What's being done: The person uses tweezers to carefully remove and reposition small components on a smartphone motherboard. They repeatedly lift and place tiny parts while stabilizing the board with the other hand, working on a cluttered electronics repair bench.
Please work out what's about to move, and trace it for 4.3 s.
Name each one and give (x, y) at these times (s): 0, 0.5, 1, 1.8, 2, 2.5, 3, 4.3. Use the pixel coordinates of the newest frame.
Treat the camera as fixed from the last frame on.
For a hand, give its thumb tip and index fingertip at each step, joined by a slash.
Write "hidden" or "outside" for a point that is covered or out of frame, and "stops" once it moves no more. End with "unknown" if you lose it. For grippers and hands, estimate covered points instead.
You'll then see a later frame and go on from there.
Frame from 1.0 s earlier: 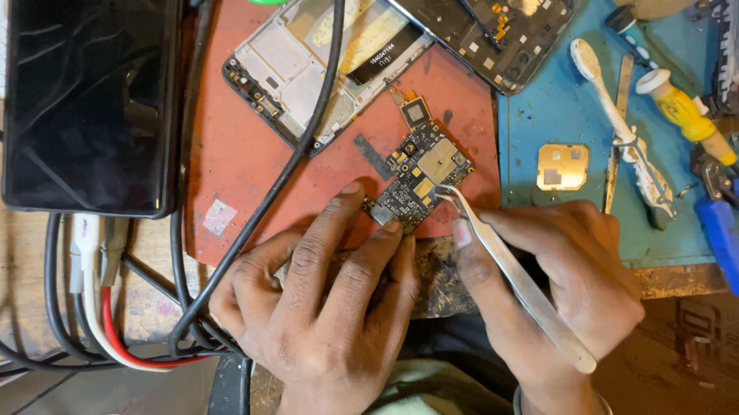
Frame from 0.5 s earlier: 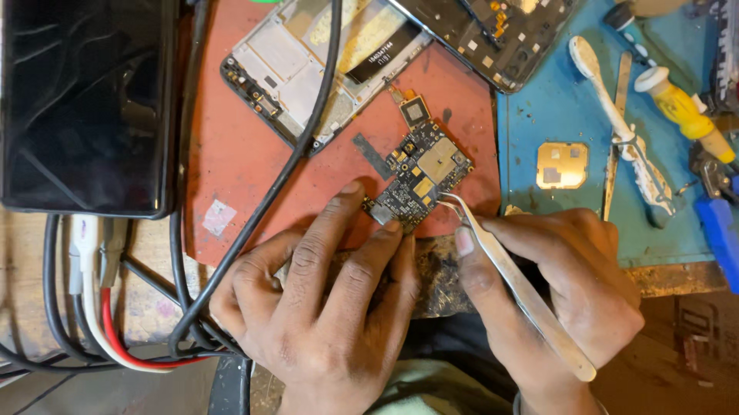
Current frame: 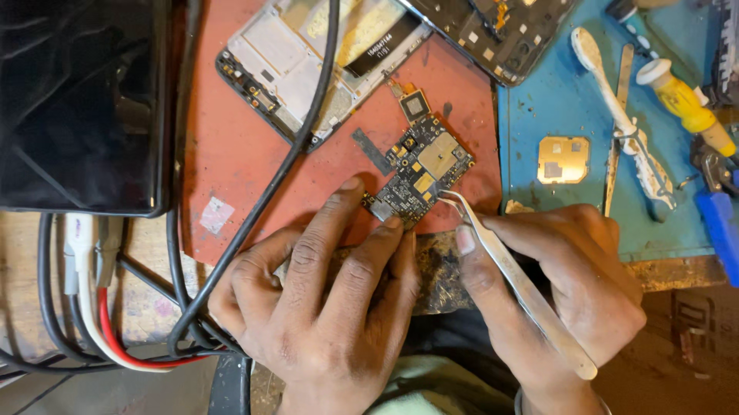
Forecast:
curved metal tweezers: (516, 280) (511, 276) (510, 280) (499, 281) (555, 286) (505, 315) (506, 309) (500, 305)
right hand: (464, 230)/(488, 211) (462, 230)/(485, 208) (459, 231)/(484, 210) (462, 247)/(483, 222) (502, 237)/(532, 225) (457, 263)/(482, 230) (453, 254)/(473, 233) (453, 244)/(468, 225)

